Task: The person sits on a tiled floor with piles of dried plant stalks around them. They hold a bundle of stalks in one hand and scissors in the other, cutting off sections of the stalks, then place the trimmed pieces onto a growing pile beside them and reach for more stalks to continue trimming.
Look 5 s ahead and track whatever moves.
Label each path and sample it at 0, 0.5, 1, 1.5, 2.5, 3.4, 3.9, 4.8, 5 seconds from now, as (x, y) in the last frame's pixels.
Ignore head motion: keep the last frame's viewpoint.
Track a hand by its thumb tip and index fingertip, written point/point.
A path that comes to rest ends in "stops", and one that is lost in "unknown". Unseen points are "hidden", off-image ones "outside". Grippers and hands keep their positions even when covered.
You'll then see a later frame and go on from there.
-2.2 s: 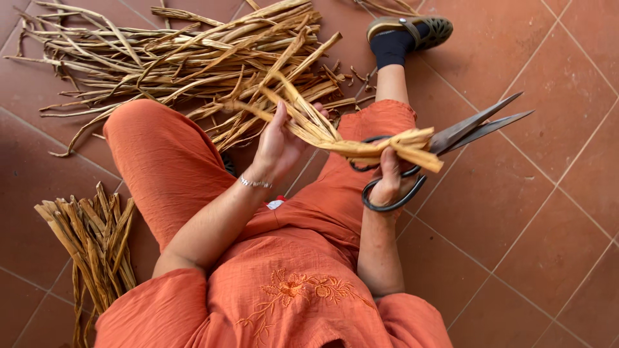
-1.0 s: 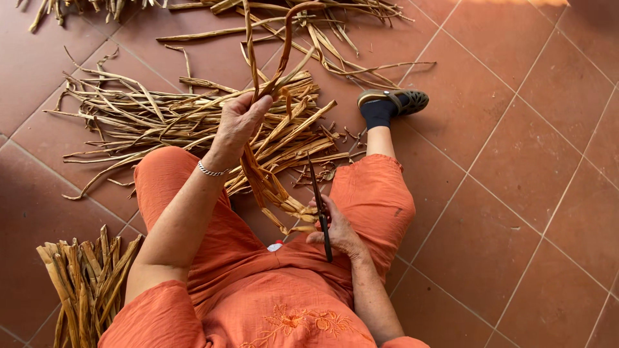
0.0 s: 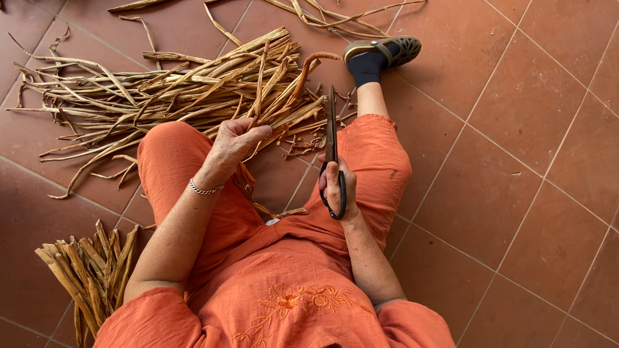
black-handled metal scissors: (332, 155) (331, 156) (330, 162) (337, 163) (347, 171) (306, 158) (335, 156) stops
thin bundle of dried stalks: (244, 150) (250, 159) (250, 159) (246, 158) (239, 151) (231, 170) (209, 167) (197, 165) (194, 165)
left hand: (267, 128)/(266, 138) (281, 147)/(281, 146) (283, 142)/(286, 136) (276, 145)/(280, 139) (263, 134)/(267, 128) (220, 158)/(232, 159) (211, 143)/(224, 133) (189, 126)/(194, 136) (183, 125)/(190, 135)
right hand: (332, 164)/(320, 157) (329, 169)/(332, 149) (340, 178)/(319, 162) (346, 177)/(322, 169) (360, 182)/(329, 167) (333, 161)/(291, 160) (337, 168)/(322, 156) (355, 172)/(315, 154) (354, 170)/(319, 153)

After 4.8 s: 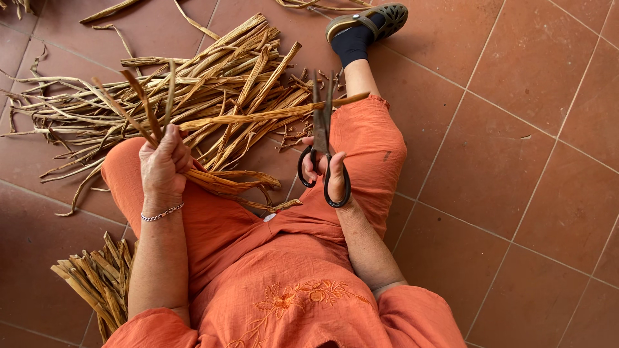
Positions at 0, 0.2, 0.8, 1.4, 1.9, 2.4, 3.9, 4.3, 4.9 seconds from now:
black-handled metal scissors: (322, 140) (326, 139) (344, 136) (345, 119) (337, 100) (334, 100) (329, 134) (321, 137) (315, 143)
thin bundle of dried stalks: (186, 166) (182, 167) (194, 164) (5, 132) (78, 323) (122, 323) hidden hidden hidden
thick bundle of dried stalks: hidden hidden hidden hidden hidden hidden (260, 101) (260, 118) (258, 137)
left hand: (171, 127)/(178, 137) (165, 127)/(174, 137) (194, 129)/(195, 119) outside outside outside (290, 75)/(286, 58) (291, 93)/(293, 92) (291, 121)/(292, 126)
right hand: (347, 154)/(305, 140) (346, 151)/(310, 139) (357, 134)/(330, 135) (360, 109)/(333, 116) (349, 76)/(323, 96) (339, 77)/(322, 97) (334, 139)/(317, 142) (322, 145)/(318, 134) (317, 148)/(312, 144)

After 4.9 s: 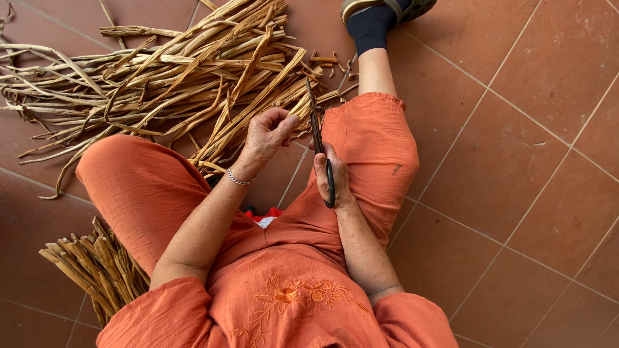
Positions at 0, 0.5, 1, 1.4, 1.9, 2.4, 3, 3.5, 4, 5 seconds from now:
black-handled metal scissors: (318, 145) (333, 138) (328, 138) (327, 138) (313, 141) (314, 144) (338, 140) (334, 142) (313, 140) (329, 139)
thick bundle of dried stalks: (256, 133) (250, 141) (253, 112) (262, 110) (262, 130) (264, 132) (245, 120) (258, 106) (271, 130) (254, 135)
left hand: (294, 118)/(294, 123) (276, 110)/(274, 115) (273, 65)/(268, 56) (291, 68)/(288, 64) (293, 103)/(296, 101) (298, 112)/(297, 117) (274, 81)/(268, 80) (306, 77)/(304, 62) (299, 101)/(299, 97) (281, 90)/(278, 82)
right hand: (320, 154)/(314, 143) (340, 143)/(320, 138) (335, 147)/(317, 143) (331, 145)/(316, 142) (317, 155)/(311, 132) (312, 153)/(311, 143) (352, 142)/(324, 138) (346, 147)/(321, 143) (316, 149)/(312, 134) (335, 142)/(316, 140)

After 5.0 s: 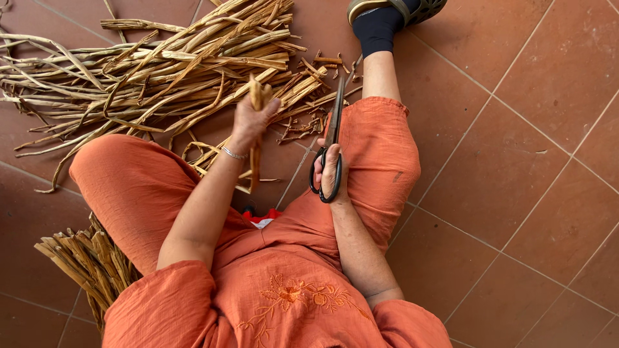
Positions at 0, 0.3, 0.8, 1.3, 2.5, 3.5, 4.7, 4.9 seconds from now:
black-handled metal scissors: (331, 141) (329, 143) (323, 146) (318, 141) (315, 146) (338, 147) (312, 148) (314, 147)
thick bundle of dried stalks: (254, 135) (246, 113) (261, 111) (277, 132) (275, 137) (255, 124) (271, 142) (272, 143)
left hand: (283, 90)/(281, 82) (271, 80)/(264, 75) (297, 70)/(297, 64) (310, 110)/(311, 102) (305, 115)/(307, 113) (290, 100)/(290, 89) (301, 117)/(303, 118) (302, 117)/(304, 117)
right hand: (337, 145)/(318, 142) (338, 148)/(316, 145) (326, 150)/(312, 149) (313, 151)/(319, 134) (316, 155)/(311, 149) (350, 154)/(322, 148) (309, 159)/(309, 147) (314, 157)/(309, 152)

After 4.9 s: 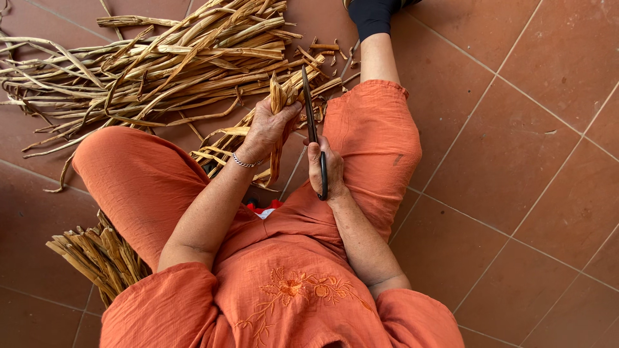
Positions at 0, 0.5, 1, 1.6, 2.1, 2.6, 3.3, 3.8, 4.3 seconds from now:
black-handled metal scissors: (313, 133) (346, 131) (347, 135) (309, 133) (310, 133) (308, 132) (326, 127) (329, 124) (417, 88)
thick bundle of dried stalks: (271, 130) (252, 122) (259, 121) (260, 125) (262, 130) (261, 131) (267, 134) (269, 143) (308, 110)
left hand: (300, 102)/(302, 103) (285, 85)/(281, 75) (305, 98)/(307, 76) (289, 91)/(291, 91) (295, 100)/(295, 104) (293, 103)/(292, 110) (303, 123)/(300, 103) (309, 159)/(320, 107) (278, 144)/(286, 134)
right hand: (314, 143)/(309, 139) (359, 139)/(331, 129) (356, 142)/(330, 134) (309, 142)/(309, 129) (307, 145)/(308, 135) (305, 151)/(312, 127) (311, 140)/(313, 124) (301, 141)/(318, 116) (378, 88)/(393, 69)

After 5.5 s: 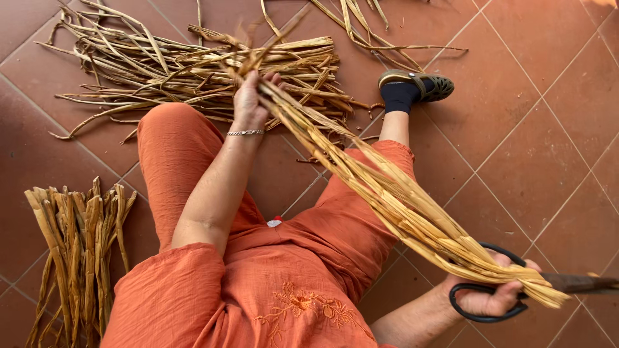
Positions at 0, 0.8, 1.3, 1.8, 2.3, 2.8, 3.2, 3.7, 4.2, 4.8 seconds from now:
black-handled metal scissors: (537, 282) (555, 323) (533, 320) (457, 225) (346, 185) (352, 184) (317, 178) (336, 182) (336, 180) (344, 189)
thick bundle of dried stalks: (382, 193) (421, 237) (367, 196) (294, 147) (244, 128) (245, 137) (266, 150) (267, 158) (269, 158) (269, 166)
left hand: (255, 63)/(264, 66) (337, 162)/(361, 185) (311, 72)/(313, 75) (282, 4)/outside (266, 66)/(275, 65) (260, 100)/(270, 85) (292, 133)/(293, 112) (296, 138)/(299, 124) (305, 137)/(312, 135) (304, 159)/(309, 158)
right hand: (520, 283)/(536, 269) (528, 318)/(565, 317) (488, 325)/(508, 309) (412, 236)/(432, 214) (320, 207)/(350, 168) (353, 197)/(343, 176) (321, 190)/(307, 177) (329, 199)/(326, 178) (334, 194)/(337, 168) (336, 202)/(342, 176)

